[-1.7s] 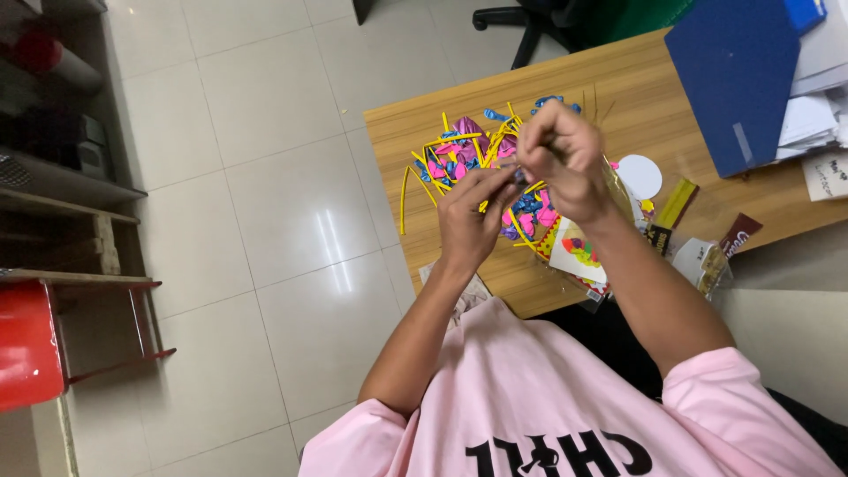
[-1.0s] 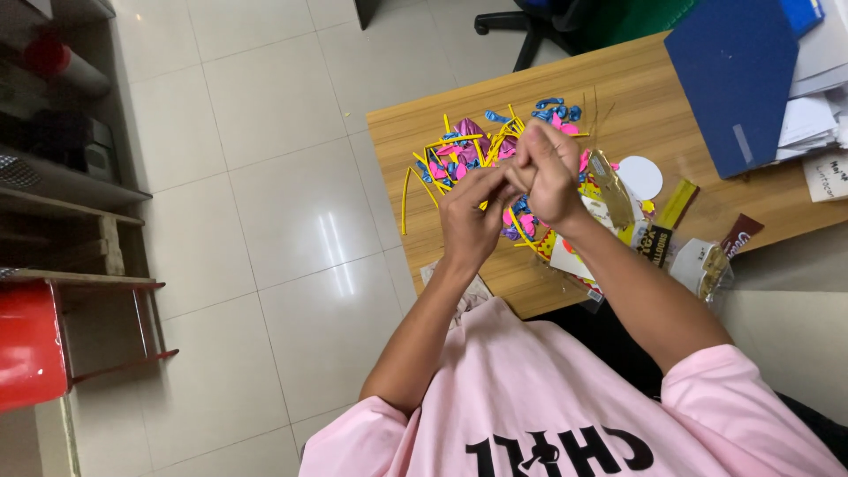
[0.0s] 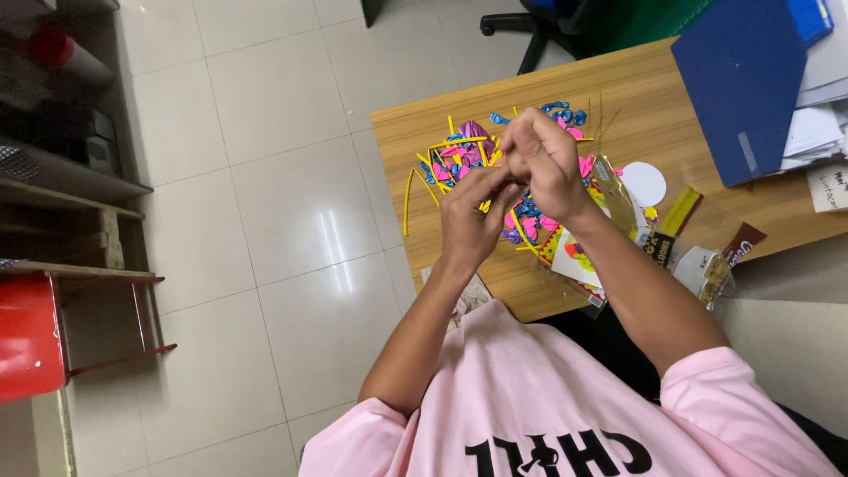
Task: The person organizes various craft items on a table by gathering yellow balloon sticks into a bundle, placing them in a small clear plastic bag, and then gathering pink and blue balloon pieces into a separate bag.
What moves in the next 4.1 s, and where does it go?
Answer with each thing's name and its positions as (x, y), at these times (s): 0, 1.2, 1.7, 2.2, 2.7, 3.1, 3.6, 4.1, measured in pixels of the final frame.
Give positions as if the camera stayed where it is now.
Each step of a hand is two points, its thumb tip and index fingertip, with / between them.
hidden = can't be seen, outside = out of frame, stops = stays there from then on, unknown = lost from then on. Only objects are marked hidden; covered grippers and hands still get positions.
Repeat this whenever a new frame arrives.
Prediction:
long clear packet of green wires: hidden hidden (520, 163) (489, 189) (463, 255) (490, 289) (505, 297) (505, 297)
yellow and white balloon packet: (578, 254) (578, 254) (578, 254) (578, 254) (578, 254) (628, 214) (643, 216) (613, 248)
left hand: (514, 186)/(513, 164) (509, 186)/(505, 170) (529, 182)/(523, 154) (483, 176)/(471, 156) (405, 255)/(395, 232) (412, 297)/(415, 276) (514, 217)/(514, 201) (577, 187)/(557, 161)
right hand: (524, 129)/(513, 147) (470, 172)/(468, 133) (542, 149)/(509, 134) (507, 229)/(475, 173) (521, 271)/(517, 251) (546, 247)/(545, 233) (583, 243)/(580, 237) (705, 260)/(708, 258)

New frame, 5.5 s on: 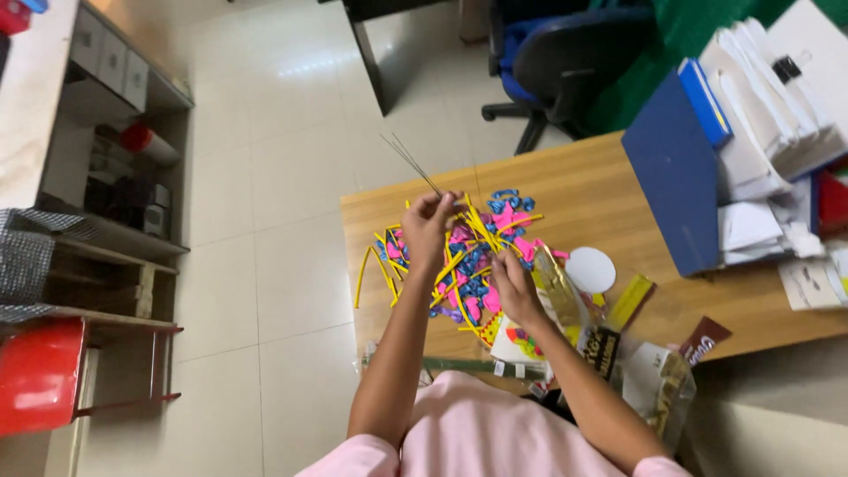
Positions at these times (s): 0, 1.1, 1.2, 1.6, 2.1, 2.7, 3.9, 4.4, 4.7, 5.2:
bunch of loose thin green wires: (432, 186) (399, 241) (400, 245) (414, 256) (413, 256) (418, 256) (419, 268) (425, 262) (426, 267) hidden
left hand: (447, 196)/(452, 195) (335, 210)/(378, 229) (329, 210)/(369, 236) (363, 214)/(376, 226) (369, 218)/(379, 217) (365, 229)/(407, 220) (361, 231)/(374, 246) (366, 233)/(399, 226) (383, 236)/(397, 248) (319, 262)/(328, 268)
right hand: (494, 261)/(495, 269) (467, 312)/(467, 316) (467, 312)/(467, 315) (465, 312)/(469, 317) (463, 310)/(464, 315) (466, 307)/(472, 319) (451, 300)/(459, 307) (451, 291)/(456, 303) (450, 293)/(456, 303) (446, 292)/(450, 300)

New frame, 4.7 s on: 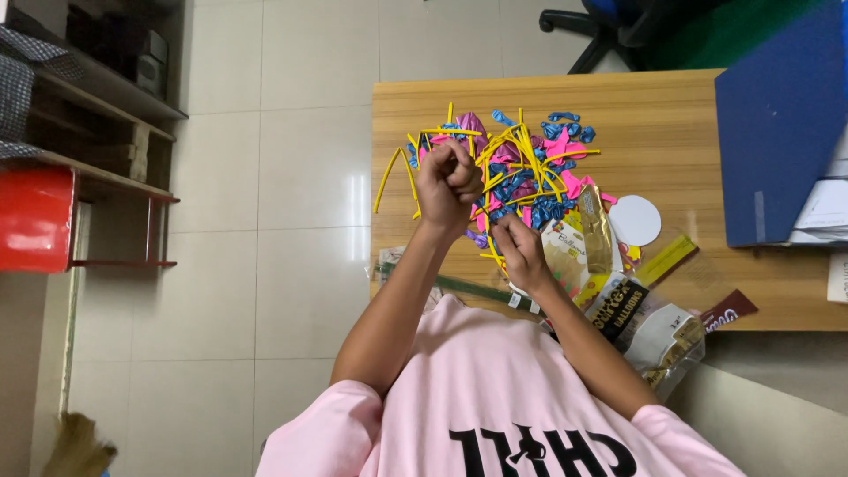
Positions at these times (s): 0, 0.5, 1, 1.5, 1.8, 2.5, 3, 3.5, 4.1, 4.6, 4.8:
long clear packet of green wires: (460, 286) (460, 286) (453, 284) (444, 276) (436, 254) (488, 242) (488, 234) stops
bunch of loose thin green wires: (477, 192) hidden hidden hidden (499, 227) (709, 185) (543, 231) (668, 116) (679, 125) (664, 124) (665, 130)
left hand: (443, 145)/(457, 164) (356, 161)/(364, 170) (374, 270)/(362, 267) (358, 252)/(356, 250) (375, 217)/(376, 213) (464, 237)/(474, 215) (465, 236)/(467, 227) (467, 236)/(464, 224) (467, 238)/(471, 226) stops
right hand: (497, 227)/(499, 238) (490, 224)/(489, 233) (502, 235)/(504, 241) (488, 238)/(491, 241) (497, 233)/(499, 230) (556, 243)/(548, 219) (586, 233)/(562, 201) (511, 211)/(523, 197) (539, 214)/(532, 200) (519, 212)/(526, 201) (538, 218)/(552, 205)

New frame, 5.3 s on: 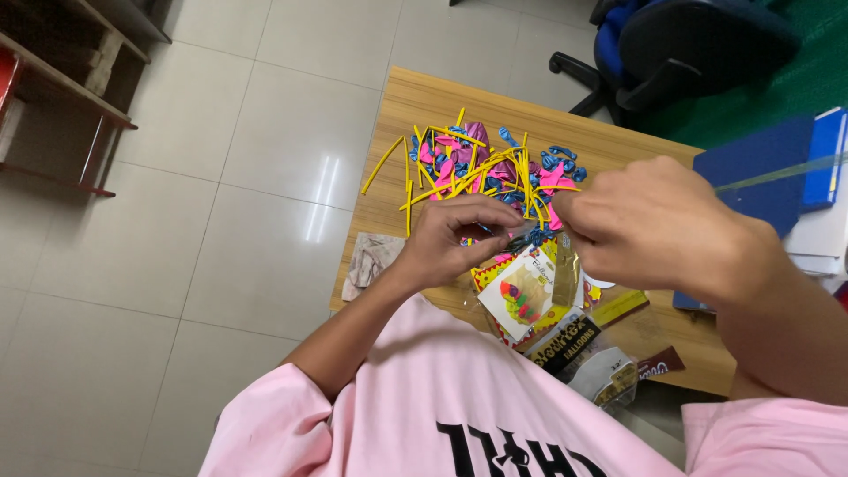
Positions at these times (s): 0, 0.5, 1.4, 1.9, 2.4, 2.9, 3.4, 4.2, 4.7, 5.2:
long clear packet of green wires: (514, 238) (502, 228) (501, 208) (521, 214) (508, 208) (510, 222) hidden hidden (503, 208) (496, 245)
bunch of loose thin green wires: (735, 184) (691, 194) (629, 110) (581, 200) (599, 156) hidden hidden hidden hidden hidden
left hand: (506, 241)/(516, 222) (503, 236)/(510, 218) (491, 217)/(493, 208) (505, 226)/(510, 216) (499, 226)/(502, 212) (501, 228)/(505, 217) (501, 235)/(506, 224) (488, 242)/(487, 233) (503, 244)/(506, 210) (509, 241)/(512, 219)
right hand: (588, 235)/(585, 222) (545, 244)/(538, 229) (548, 280)/(563, 286) (792, 153)/(683, 189) (537, 185)/(545, 186) (543, 195)/(542, 218) (523, 173)/(531, 215) (457, 214)/(447, 174) (502, 216)/(508, 184) (491, 226)/(490, 206)

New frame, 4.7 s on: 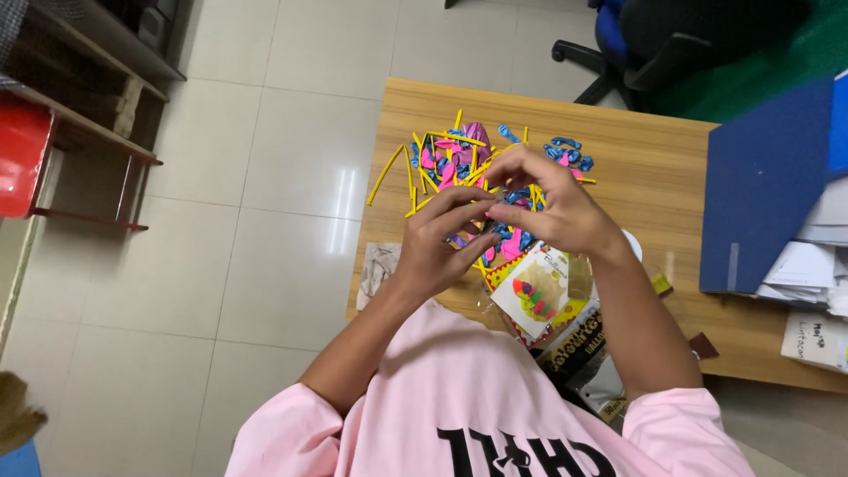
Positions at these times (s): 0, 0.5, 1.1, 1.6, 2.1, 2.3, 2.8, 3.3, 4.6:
long clear packet of green wires: (493, 201) (504, 239) (489, 238) (497, 218) (500, 243) (506, 256) (537, 165) (693, 178) (748, 180)
clear Colourtex balloon bag with black header: (588, 374) (588, 374) (588, 374) (588, 374) (588, 374) (588, 374) (588, 374) (588, 374) (644, 338)
left hand: (498, 238)/(496, 203) (503, 234)/(502, 212) (479, 214)/(486, 209) (481, 216)/(480, 220) (493, 248)/(494, 253) (503, 256)/(498, 264) (500, 123)/(492, 133) (612, 221)/(628, 208) (609, 314)/(614, 312)
right hand: (493, 209)/(495, 177) (487, 220)/(484, 200) (468, 235)/(469, 229) (471, 232)/(472, 221) (479, 258)/(484, 248) (465, 261)/(461, 254) (517, 241)/(523, 237) (648, 246)/(649, 247) (642, 363)/(638, 370)

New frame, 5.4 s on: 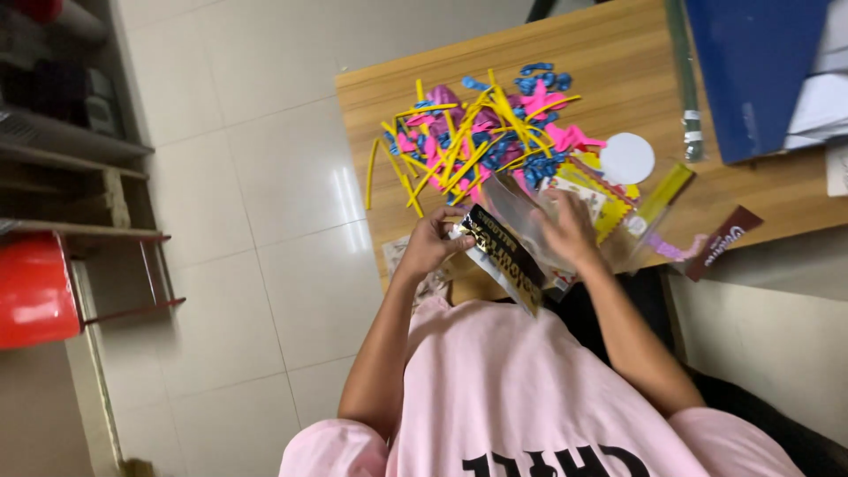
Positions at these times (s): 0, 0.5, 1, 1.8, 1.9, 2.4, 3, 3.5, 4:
clear Colourtex balloon bag with black header: (507, 245) (427, 271) (405, 255) (412, 256) (419, 265) (421, 264) (433, 241) (443, 268) (429, 274)
bunch of long yellow balloons: (510, 113) (510, 113) (510, 113) (510, 113) (510, 113) (510, 113) (489, 118) (493, 138) (528, 217)
left hand: (474, 241)/(469, 215) (429, 248)/(404, 232) (405, 243)/(395, 226) (409, 268)/(423, 205) (415, 297)/(441, 227) (407, 291)/(414, 247) (405, 278)/(418, 241) (414, 280)/(436, 242) (425, 279)/(437, 236)
right hand: (533, 214)/(547, 191) (453, 263)/(452, 232) (439, 270)/(436, 228) (462, 227)/(447, 214) (458, 221)/(446, 211) (467, 192)/(455, 163) (474, 171)/(468, 167) (508, 159)/(515, 152) (536, 216)/(544, 214)

